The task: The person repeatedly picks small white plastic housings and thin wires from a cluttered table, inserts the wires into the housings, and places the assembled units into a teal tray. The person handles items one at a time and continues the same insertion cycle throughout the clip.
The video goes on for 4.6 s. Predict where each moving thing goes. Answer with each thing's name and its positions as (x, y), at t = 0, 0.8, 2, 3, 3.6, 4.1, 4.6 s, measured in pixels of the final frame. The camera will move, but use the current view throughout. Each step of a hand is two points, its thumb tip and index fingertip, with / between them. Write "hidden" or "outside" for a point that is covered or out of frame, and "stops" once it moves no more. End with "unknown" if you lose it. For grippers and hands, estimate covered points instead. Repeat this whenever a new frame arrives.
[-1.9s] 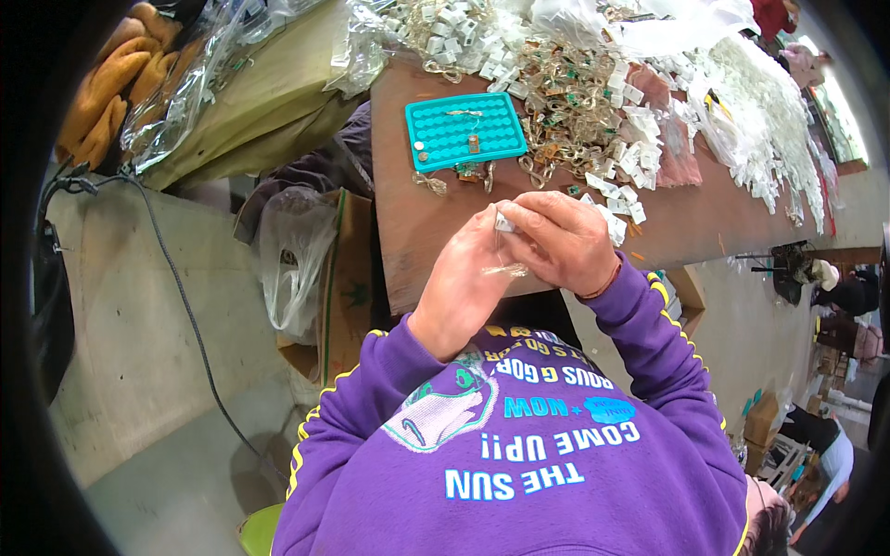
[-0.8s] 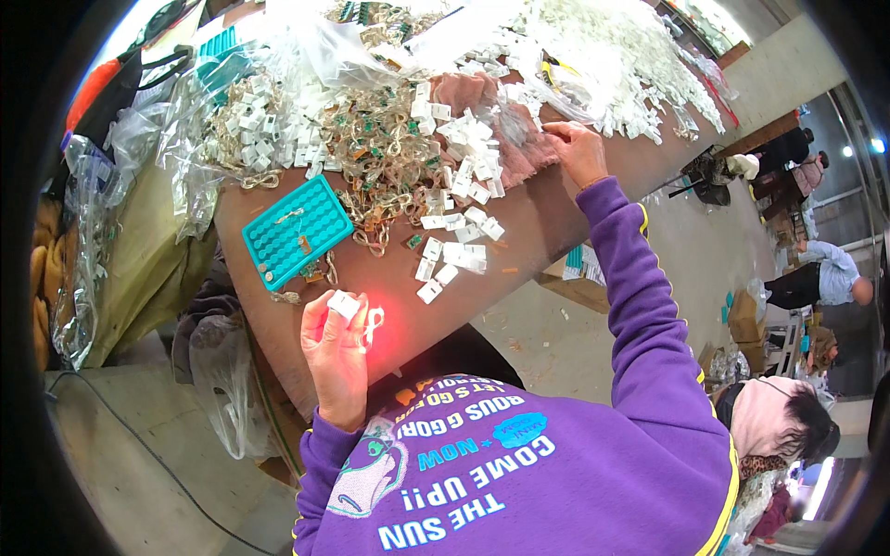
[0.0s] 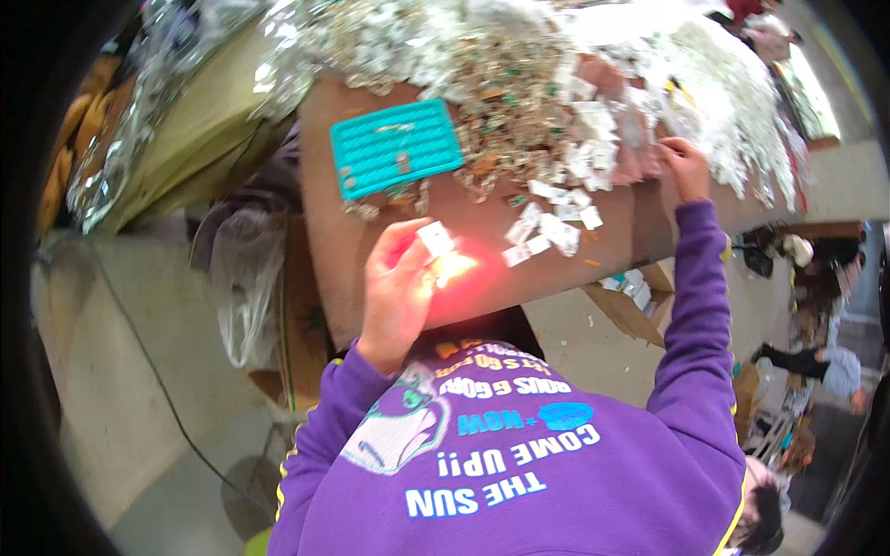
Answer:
white plastic housing with LED wire: (435, 239) (449, 242) (453, 250) hidden hidden hidden hidden
coiled wire with green circuit board: hidden hidden hidden hidden (500, 78) outside (577, 18)
left hand: (418, 242)/(424, 220) (431, 237)/(447, 218) (438, 250)/(454, 236) (453, 59)/(449, 47) (469, 81)/(474, 66) (368, 104)/(370, 80) (384, 157)/(371, 145)
right hand: (661, 144)/(659, 142) (462, 238)/(466, 228) (465, 253)/(470, 238) (492, 275)/(495, 267) (520, 93)/(518, 71) outside (588, 31)/(579, 22)

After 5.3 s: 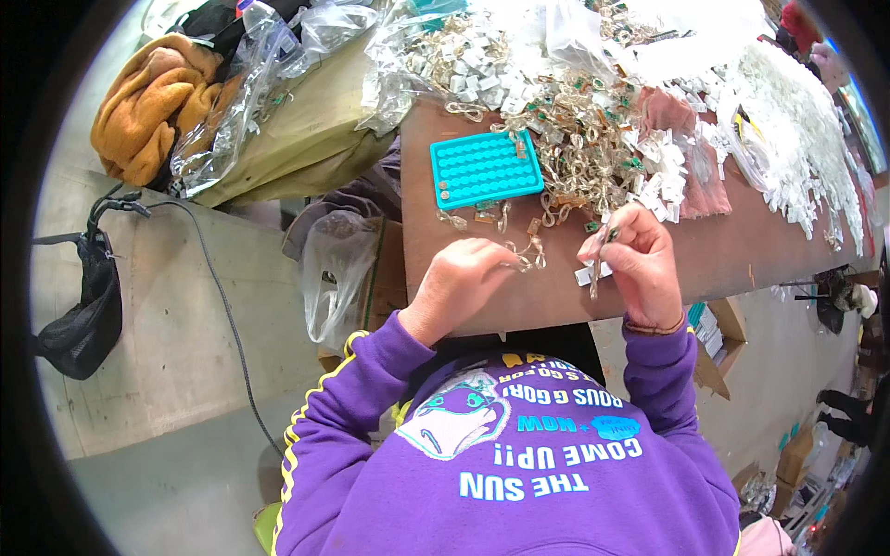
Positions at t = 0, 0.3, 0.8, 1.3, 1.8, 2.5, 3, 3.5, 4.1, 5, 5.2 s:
white hinged plastic housing: (596, 248) (596, 248) (596, 248) (598, 242) (575, 228) (492, 242) (502, 275) (484, 250) (469, 250) (479, 256) (474, 257)
coiled wire with green circuit board: (599, 259) (565, 274) (566, 342) (588, 359) (605, 285) (519, 292) (497, 337) (522, 302) (506, 261) (501, 291) (500, 297)
left hand: (506, 269)/(511, 261) (454, 207)/(453, 192) (526, 259)/(531, 247) (585, 259)/(583, 238) (570, 242)/(562, 224) (489, 253)/(488, 241) (497, 291)/(495, 274) (486, 261)/(476, 258) (483, 257)/(466, 257) (488, 272)/(473, 265) (479, 272)/(465, 266)
right hand: (607, 245)/(614, 226) (567, 264)/(566, 252) (558, 328)/(554, 319) (582, 347)/(582, 341) (617, 261)/(609, 253) (514, 256)/(508, 254) (511, 294)/(513, 288) (516, 247)/(505, 265) (506, 289)/(509, 258) (513, 277)/(514, 274) (503, 287)/(505, 283)

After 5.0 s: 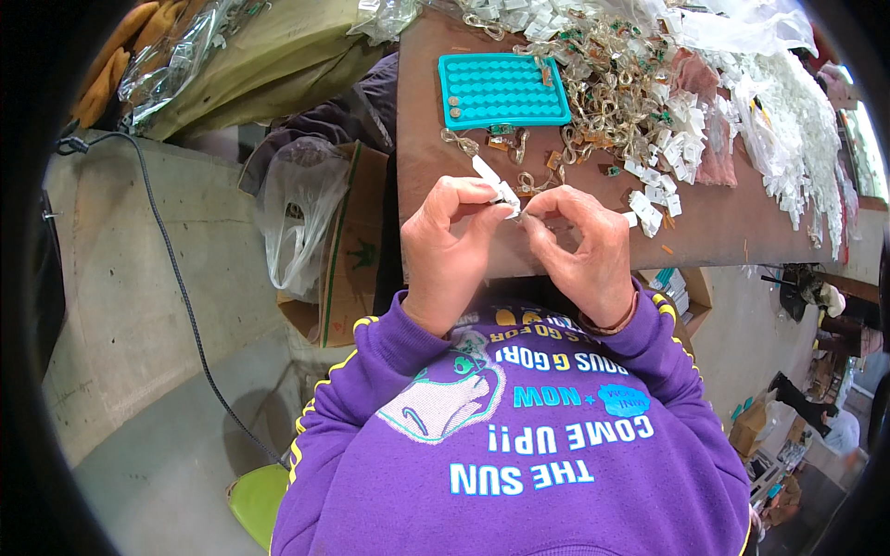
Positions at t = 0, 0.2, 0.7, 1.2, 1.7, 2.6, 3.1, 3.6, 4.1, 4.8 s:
empty teal tray: (503, 90) (503, 90) (503, 90) (503, 90) (503, 90) (503, 90) (503, 90) (502, 88) (531, 61) (742, 105)
white hinged plastic housing: (496, 186) (492, 187) (456, 170) (447, 145) (445, 144) (468, 149) (471, 152) (456, 148) (453, 150) (429, 151)
coiled wire with green circuit board: (520, 230) (519, 237) (487, 217) (463, 216) (467, 205) (469, 215) (469, 220) (465, 213) (464, 214) (434, 210)
left hand: (504, 207)/(488, 197) (495, 206)/(480, 197) (444, 177)/(445, 172) (435, 159)/(439, 148) (432, 158)/(442, 144) (451, 163)/(461, 150) (450, 164)/(461, 154) (438, 158)/(449, 150) (431, 162)/(443, 152) (411, 163)/(418, 151)
right hand: (534, 215)/(535, 211) (521, 226)/(522, 222) (510, 199)/(506, 181) (459, 103)/(466, 94) (469, 106)/(468, 98) (491, 170)/(478, 156) (480, 161)/(471, 147) (512, 121)/(511, 93) (578, 86)/(584, 77) (758, 145)/(753, 141)

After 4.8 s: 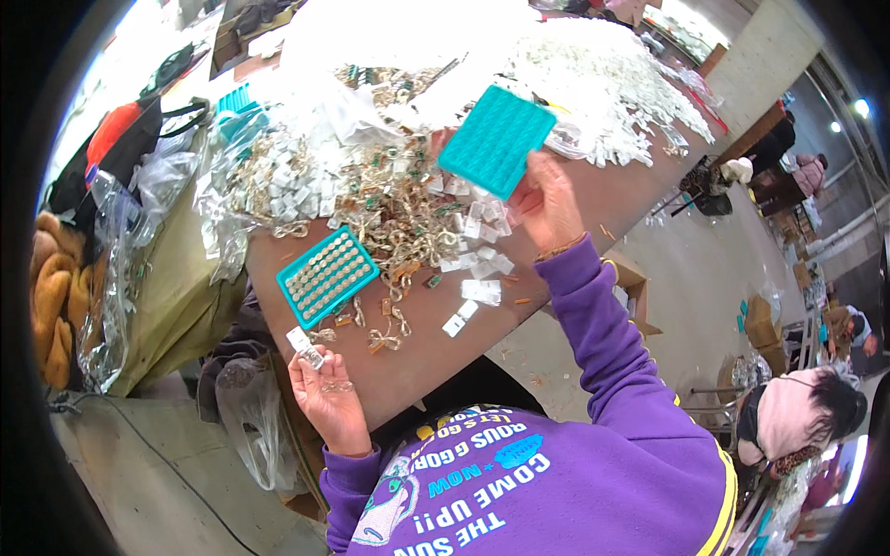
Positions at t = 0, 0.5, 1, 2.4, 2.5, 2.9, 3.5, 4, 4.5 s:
empty teal tray: (496, 140) (573, 206) (551, 234) (534, 245) stops
white hinged plastic housing: (306, 349) (304, 350) (309, 345) (332, 335) (331, 335) (340, 336) (339, 341) (377, 345) (389, 352)
coiled wire with green circuit board: (334, 388) (337, 387) (342, 383) (367, 378) (367, 378) (366, 384) (363, 390) (389, 400) hidden
left hand: (299, 364)/(300, 352) (299, 366)/(297, 354) (302, 364)/(302, 351) (327, 350)/(328, 340) (326, 350)/(328, 338) (337, 348)/(338, 342) (336, 354)/(340, 347) (359, 360)/(370, 339) (370, 357)/(389, 334)
right hand: (536, 156)/(531, 155) (589, 223)/(590, 219) (576, 248)/(572, 250) (360, 226)/(353, 217) (356, 228)/(349, 220) (351, 327)/(342, 325) (354, 355)/(343, 348) (365, 327)/(360, 321) (404, 361)/(382, 346)

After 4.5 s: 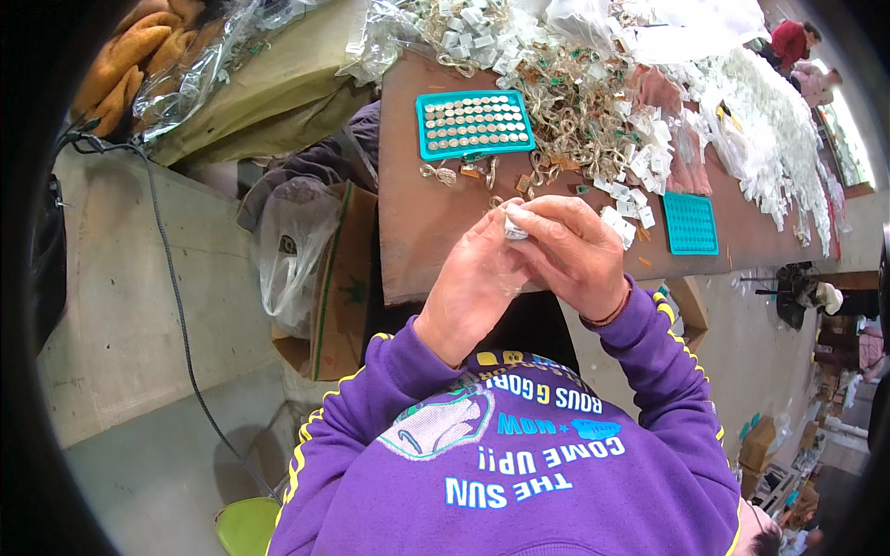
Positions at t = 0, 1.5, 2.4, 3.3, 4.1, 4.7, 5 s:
white hinged plastic housing: (515, 224) (492, 211) (491, 217) (499, 210) (506, 213) stops
left hand: (491, 217)/(524, 207) (473, 213)/(482, 192) (471, 216)/(481, 194) (478, 207)/(492, 190) (491, 207)/(504, 194) stops
right hand: (521, 244)/(516, 212) (677, 213)/(681, 202) (696, 156)/(694, 156) (527, 200)/(523, 206) (563, 207)/(562, 196) (527, 200)/(526, 200) (527, 205)/(526, 205)

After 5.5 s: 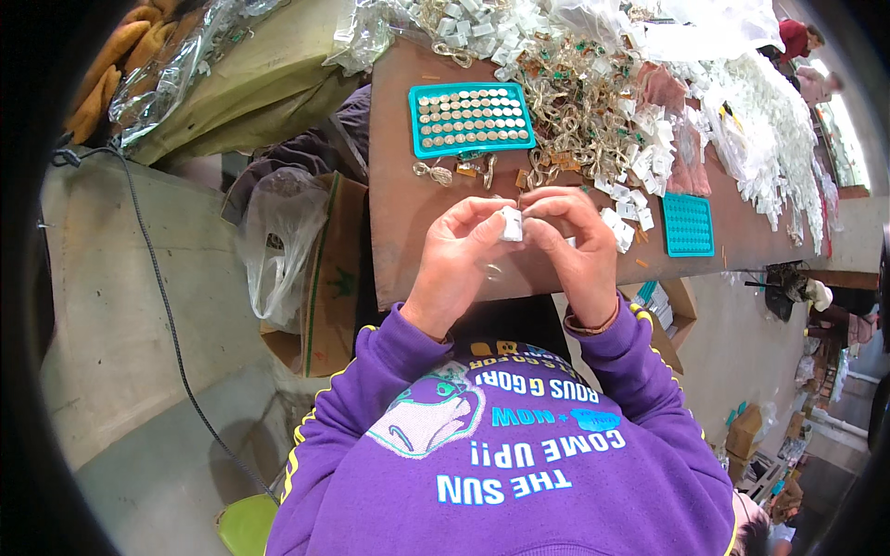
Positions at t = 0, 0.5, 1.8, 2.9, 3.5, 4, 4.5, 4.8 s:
white hinged plastic housing: hidden hidden hidden (433, 227) (434, 251) (452, 254) (454, 255) (437, 255)
coiled wire with small circuit board: hidden hidden (511, 214) (521, 194) (530, 222) hidden hidden hidden
left hand: (496, 213)/(508, 201) (497, 220)/(510, 213) (495, 53)/(483, 53) (454, 217)/(466, 186) (479, 236)/(468, 210) (481, 240)/(478, 221) (487, 239)/(481, 225) (472, 242)/(466, 237)
right hand: (525, 225)/(530, 214) (531, 226)/(534, 221) (552, 248)/(554, 239) (527, 199)/(516, 187) (553, 214)/(551, 180) (507, 246)/(503, 232) (505, 244)/(501, 230) (504, 262)/(495, 243)

